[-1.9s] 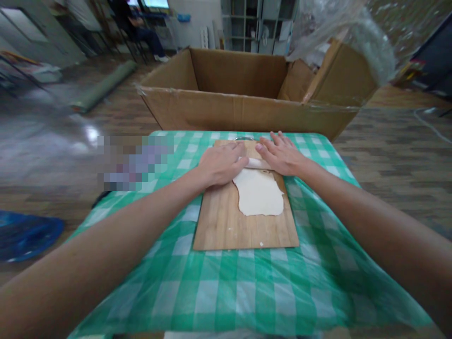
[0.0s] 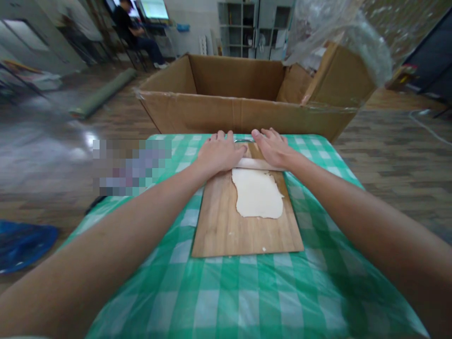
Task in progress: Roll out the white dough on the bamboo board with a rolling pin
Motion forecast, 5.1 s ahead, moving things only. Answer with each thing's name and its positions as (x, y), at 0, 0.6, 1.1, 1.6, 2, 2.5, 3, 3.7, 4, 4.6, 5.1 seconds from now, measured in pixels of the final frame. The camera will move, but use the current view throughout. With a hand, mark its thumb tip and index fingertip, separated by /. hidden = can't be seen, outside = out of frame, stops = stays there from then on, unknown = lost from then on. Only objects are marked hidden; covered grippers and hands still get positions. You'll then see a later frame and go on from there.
pale wooden rolling pin: (253, 164) (245, 178) (240, 205) (240, 183) (248, 169) (244, 166) (242, 182) (259, 169) (261, 165) (248, 179) (244, 221)
left hand: (244, 146)/(231, 134) (239, 170)/(230, 166) (247, 236)/(228, 194) (242, 195)/(231, 168) (239, 159)/(230, 151) (237, 153)/(227, 155) (231, 170)/(218, 158) (252, 148)/(237, 143) (256, 140)/(243, 135) (239, 178)/(226, 158) (230, 230)/(221, 223)
right hand: (253, 134)/(253, 133) (246, 174)/(254, 154) (249, 242)/(256, 188) (246, 187)/(244, 164) unknown

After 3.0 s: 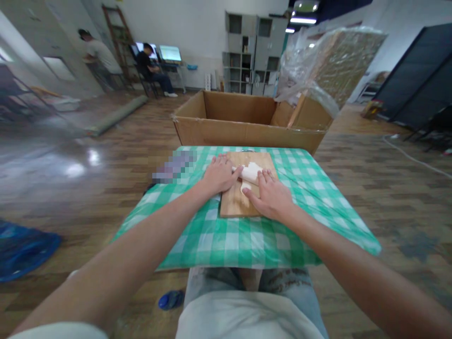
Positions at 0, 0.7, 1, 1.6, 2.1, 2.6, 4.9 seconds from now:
pale wooden rolling pin: (248, 176) (259, 170) (260, 168) (252, 174) (251, 197) (255, 191) (249, 172)
left hand: (241, 168)/(230, 162) (254, 155)/(243, 153) (257, 149)/(246, 147) (246, 172)/(236, 161) (242, 202)/(235, 200) (250, 185)/(242, 187) (241, 158)/(237, 162)
right hand: (243, 189)/(260, 171) (267, 158)/(263, 159) (267, 153)/(264, 157) (258, 173)/(264, 163) (263, 201)/(262, 185) (265, 177)/(268, 183) unknown

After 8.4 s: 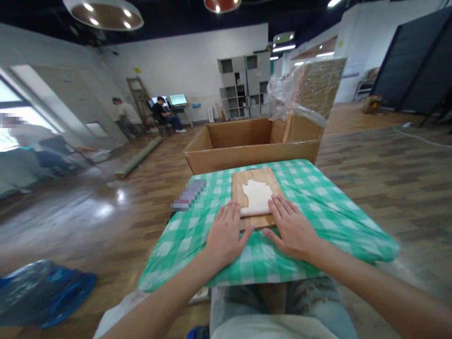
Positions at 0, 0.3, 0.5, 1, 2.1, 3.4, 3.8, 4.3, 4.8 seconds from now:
pale wooden rolling pin: (255, 211) (255, 206) (252, 202) (252, 194) (258, 209) (258, 193) (259, 202) (261, 208) (262, 204)
left hand: (252, 226)/(242, 206) (253, 214)/(243, 200) (250, 198)/(243, 189) (246, 187)/(245, 183) (260, 205)/(248, 193) unknown
right hand: (263, 230)/(269, 201) (259, 215)/(264, 194) (255, 197)/(259, 183) (252, 183)/(257, 174) (263, 206)/(268, 190) (258, 179)/(263, 171) (262, 192)/(267, 181) (266, 218)/(270, 193) (263, 196)/(266, 183)

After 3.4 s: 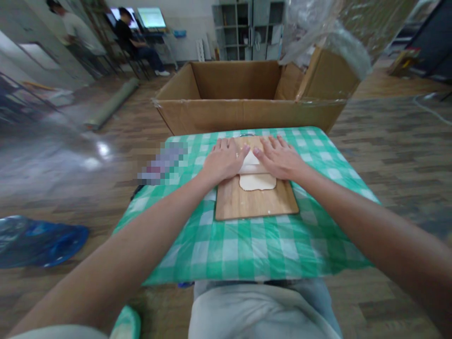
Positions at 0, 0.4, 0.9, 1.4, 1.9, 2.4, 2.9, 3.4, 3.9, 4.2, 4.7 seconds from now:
pale wooden rolling pin: (252, 169) (252, 181) (255, 192) (257, 185) (255, 169) (251, 165) (250, 162) (254, 148) (273, 124) (268, 131) (272, 129)
right hand: (255, 152)/(262, 140) (258, 172)/(266, 155) (261, 206)/(269, 173) (260, 176)/(265, 157) (256, 148)/(260, 141) (258, 134)/(257, 135) (253, 149)/(257, 146) (259, 158)/(264, 160) (280, 142)/(283, 143) (277, 146)/(280, 147) (280, 143)/(283, 146)

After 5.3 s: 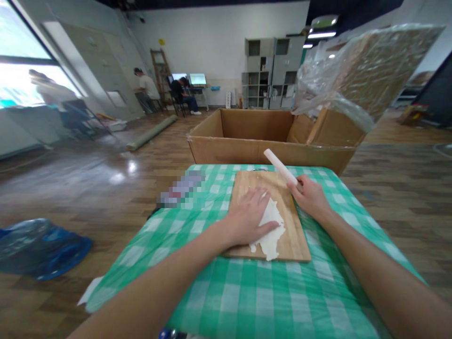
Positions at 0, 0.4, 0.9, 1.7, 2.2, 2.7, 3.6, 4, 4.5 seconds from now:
pale wooden rolling pin: (283, 170) (282, 171) (279, 171) (261, 194) (264, 193) (261, 194) (258, 190) (257, 187) (255, 186)
flat sheet of white dough: (267, 224) (266, 224) (264, 216) (258, 215) stops
left hand: (276, 223)/(271, 197) (286, 243)/(284, 209) (272, 233)/(270, 197) (250, 188)/(250, 186) (254, 185)/(243, 190) (248, 191)/(244, 181) (249, 184)/(246, 184) (244, 179)/(243, 181) (245, 179)/(243, 181)
right hand: (290, 183)/(293, 184) (288, 184)/(292, 184) (286, 184)/(290, 185) (273, 201)/(278, 201) (276, 187)/(277, 187) unknown

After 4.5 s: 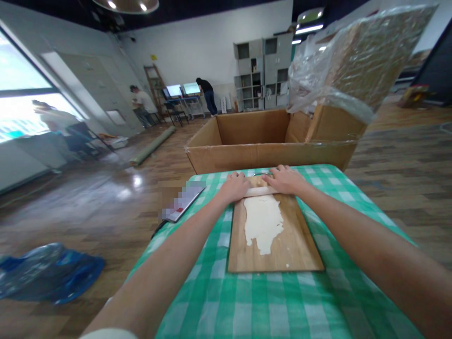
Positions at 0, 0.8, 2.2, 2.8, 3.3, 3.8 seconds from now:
pale wooden rolling pin: (258, 191) (261, 202) (258, 200) (262, 208) (265, 190) (265, 197)
left hand: (247, 185)/(245, 187) (253, 204)/(246, 193) (246, 201)/(244, 193) (254, 207)/(244, 194) (254, 181)/(254, 175) (254, 191)/(251, 188)
right hand: (264, 179)/(269, 176) (271, 200)/(271, 189) (265, 199)/(273, 190) (270, 223)/(273, 199) (270, 175)/(269, 172) (274, 190)/(274, 190)

